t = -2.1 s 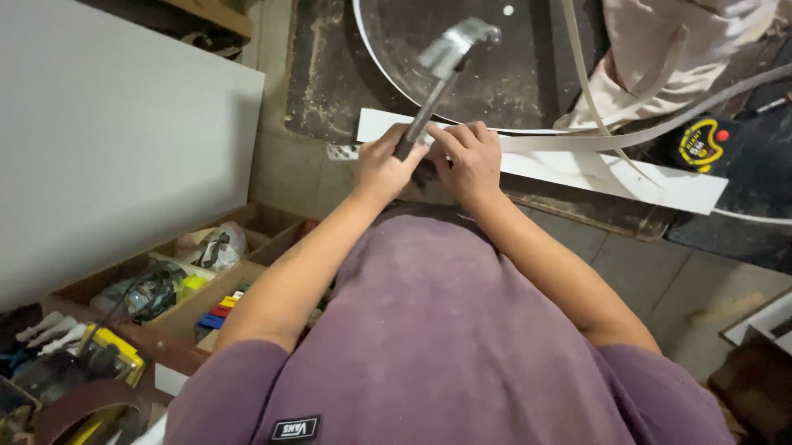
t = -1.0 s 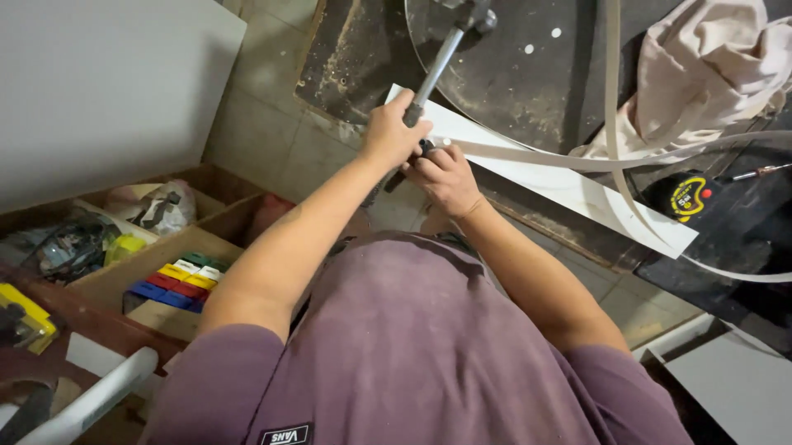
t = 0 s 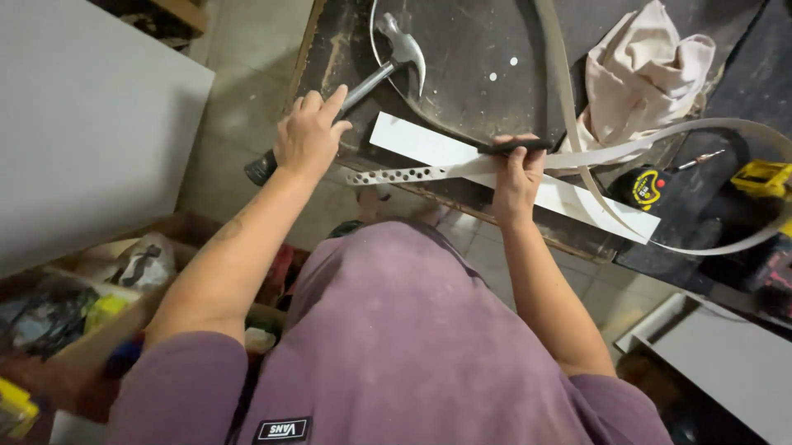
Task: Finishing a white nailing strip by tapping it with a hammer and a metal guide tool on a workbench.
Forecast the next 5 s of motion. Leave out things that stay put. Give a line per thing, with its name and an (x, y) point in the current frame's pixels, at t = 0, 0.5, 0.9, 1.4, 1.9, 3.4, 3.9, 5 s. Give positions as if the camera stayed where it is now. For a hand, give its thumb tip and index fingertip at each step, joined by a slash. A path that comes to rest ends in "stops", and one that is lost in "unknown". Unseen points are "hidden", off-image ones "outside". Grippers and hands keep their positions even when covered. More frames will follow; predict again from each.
black metal punch tool: (514, 147) (504, 152) (516, 159) (529, 150) (525, 174) (535, 60) (508, 124) (505, 147)
long white perforated strip: (476, 167) (481, 167) (538, 159) (571, 159) (579, 147) (539, 149) (482, 149) (483, 150)
left hand: (347, 126)/(342, 93) (436, 201)/(431, 169) (450, 162)/(451, 166) (491, 175)/(487, 162) (498, 174)/(494, 171) (463, 162)/(462, 162) (470, 168)/(470, 148) (487, 179)/(481, 163)
right hand: (524, 146)/(519, 138) (513, 150)/(504, 145) (492, 167)/(499, 155) (492, 168)/(506, 159) (497, 172)/(509, 169) (526, 83)/(527, 86) (486, 157)/(489, 141) (482, 167)/(489, 164)

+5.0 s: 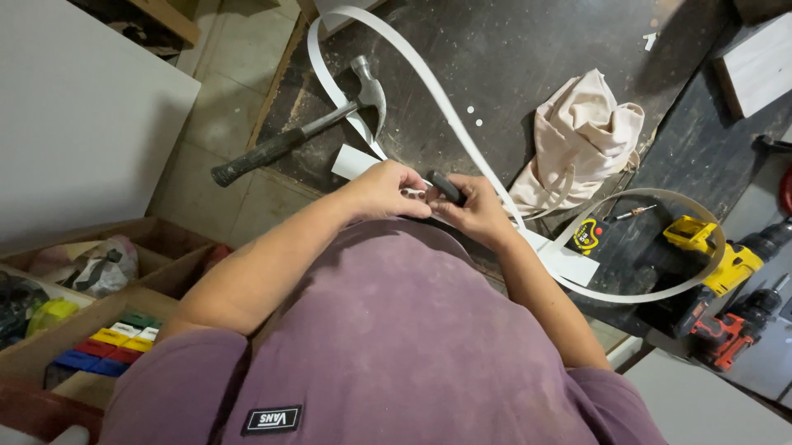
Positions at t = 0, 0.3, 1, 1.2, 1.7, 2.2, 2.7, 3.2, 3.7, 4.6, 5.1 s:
black metal punch tool: (447, 188) (458, 171) (486, 122) (463, 160) (438, 187) (412, 192) (392, 191) (360, 174) (389, 183) (405, 186) (408, 193)
long white perforated strip: (427, 189) (430, 186) (467, 210) (468, 207) (411, 194) (393, 183) (461, 204) (469, 213) (468, 213) (379, 177) (375, 181)
left hand: (427, 216)/(425, 200) (427, 202)/(426, 196) (417, 209)/(416, 194) (415, 207)/(413, 186) (373, 190)/(375, 180) (358, 171)/(360, 167) (397, 197)/(392, 185) (358, 176)/(349, 171) (389, 188)/(390, 180) (272, 181)/(268, 164) (239, 165)/(233, 152)
right hand: (424, 204)/(431, 202) (434, 185)/(441, 189) (472, 123)/(471, 140) (448, 171)/(457, 181) (429, 201)/(442, 208) (406, 199)/(411, 195) (393, 204)/(399, 189) (405, 189)/(403, 185) (404, 191)/(402, 187) (391, 185)/(393, 181) (391, 187)/(397, 187)

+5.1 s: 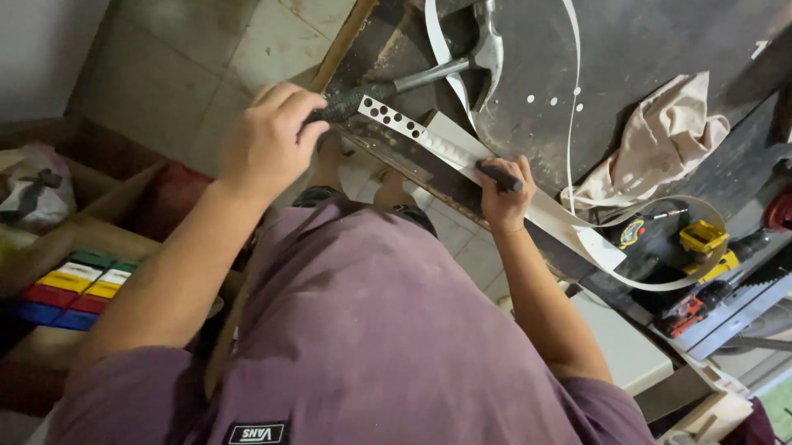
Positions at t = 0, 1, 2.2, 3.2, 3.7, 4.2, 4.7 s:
claw hammer: (391, 88) (344, 81) (436, 224) (481, 141) (491, 151) (500, 157) (468, 208)
black metal punch tool: (499, 176) (475, 168) (460, 163) (517, 184) (521, 187) (503, 177) (484, 174)
long white perforated strip: (460, 155) (526, 193) (519, 190) (539, 201) (540, 199) (532, 196) (541, 199)
left hand: (324, 122)/(323, 107) (395, 126)/(350, 88) (472, 265)/(436, 264) (513, 186)/(514, 182) (517, 188)/(521, 186) (528, 196)/(533, 192) (510, 248)/(489, 255)
right hand: (478, 165)/(487, 167) (474, 165)/(479, 159) (462, 165)/(471, 163) (497, 178)/(486, 174) (498, 177)/(489, 174) (474, 170)/(485, 169) (480, 176)/(495, 173)

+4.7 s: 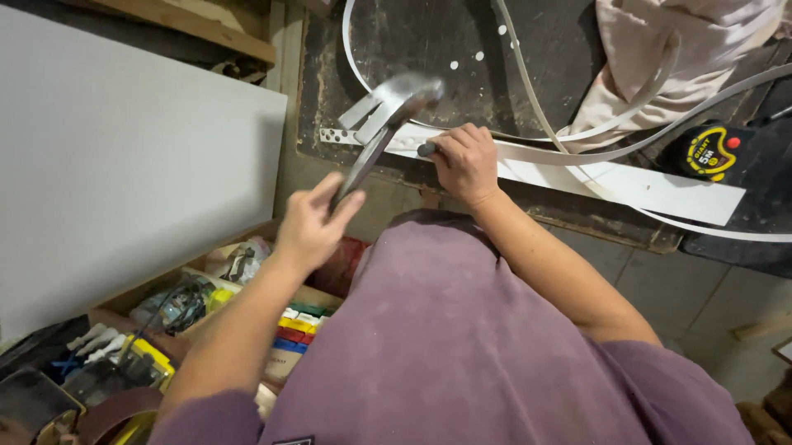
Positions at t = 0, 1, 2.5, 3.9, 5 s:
claw hammer: (354, 177) (413, 140) (442, 133) (434, 133) (436, 130)
long white perforated strip: (514, 153) (512, 154) (518, 157) (520, 158) (535, 158)
left hand: (370, 196)/(354, 207) (437, 169)/(417, 155) (444, 149)/(433, 152) (451, 158)/(435, 150) (440, 155)/(430, 153)
right hand: (431, 152)/(434, 144) (431, 151)/(432, 145) (438, 149)/(440, 144) (435, 146)/(442, 142) (460, 154)/(455, 156)

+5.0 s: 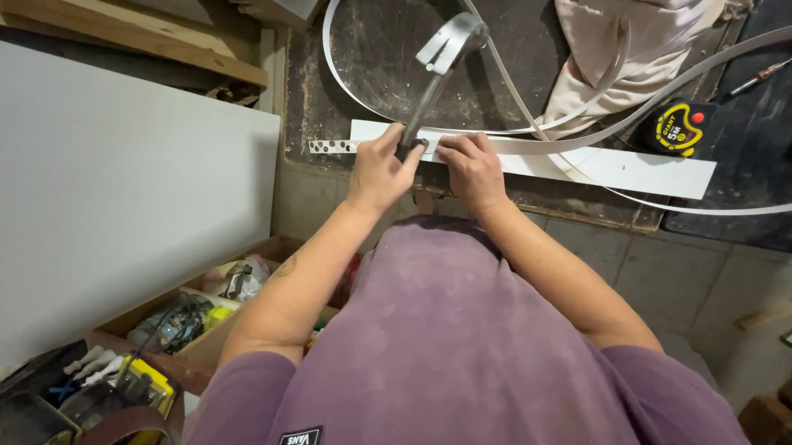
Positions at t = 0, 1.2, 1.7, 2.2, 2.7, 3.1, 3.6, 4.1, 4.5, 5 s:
claw hammer: (415, 124) (429, 126) (427, 127) (433, 136) (432, 131) (386, 166) (359, 205) (362, 161) (419, 121) (398, 126)
black metal punch tool: (420, 145) (435, 147) (430, 148) (435, 153) (429, 149) (424, 146) (419, 143) stops
long white perforated strip: (514, 146) (508, 147) (507, 147) (506, 147) (508, 146) (505, 147) (502, 147) (497, 147) (512, 144) (515, 148)
left hand: (421, 147)/(411, 145) (423, 153)/(411, 150) (418, 153)/(409, 150) (424, 156)/(417, 152) (425, 156)/(413, 152) (393, 186)/(388, 179) (356, 231)/(348, 229) (399, 196)/(374, 180) (423, 146)/(416, 145) (414, 144)/(404, 146)
right hand: (442, 148)/(437, 151) (433, 154)/(437, 134) (435, 154)/(438, 139) (434, 151)/(439, 140) (423, 150)/(426, 144) (422, 151)/(428, 147) (426, 147)/(426, 144) (422, 150)/(425, 145) (438, 152)/(438, 141) (448, 151)/(443, 150)

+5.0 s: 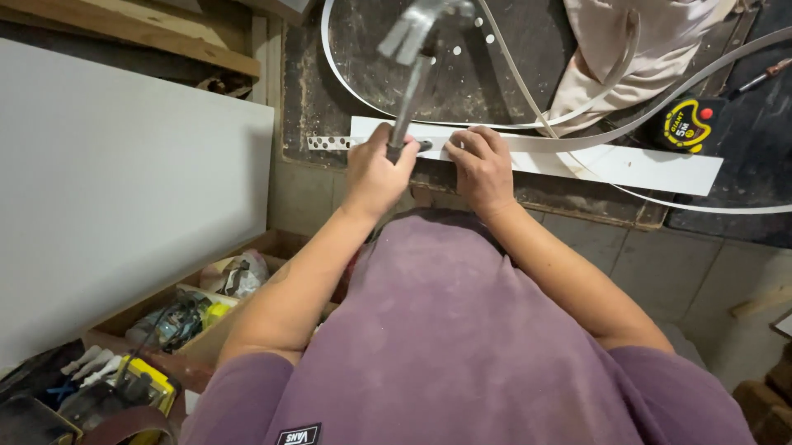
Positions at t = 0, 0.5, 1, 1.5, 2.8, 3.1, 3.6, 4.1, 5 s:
claw hammer: (401, 124) (422, 122) (437, 121) (379, 156) (441, 133) (411, 122) (432, 128) (440, 130) (439, 128)
black metal punch tool: (422, 146) (436, 147) (447, 152) (434, 147) hidden (421, 141) (437, 149) (438, 148) hidden
left hand: (418, 141)/(407, 144) (435, 142)/(422, 140) (448, 143)/(426, 145) (391, 183)/(381, 190) (439, 155)/(425, 153) (425, 145)/(407, 150) (437, 155)/(421, 157) stops
right hand: (451, 147)/(446, 146) (451, 147)/(446, 145) (441, 150)/(441, 132) (432, 152)/(435, 144) (451, 147)/(454, 149) (457, 152)/(453, 147) (458, 152)/(455, 145) (461, 152)/(456, 146) (444, 149)/(447, 141)

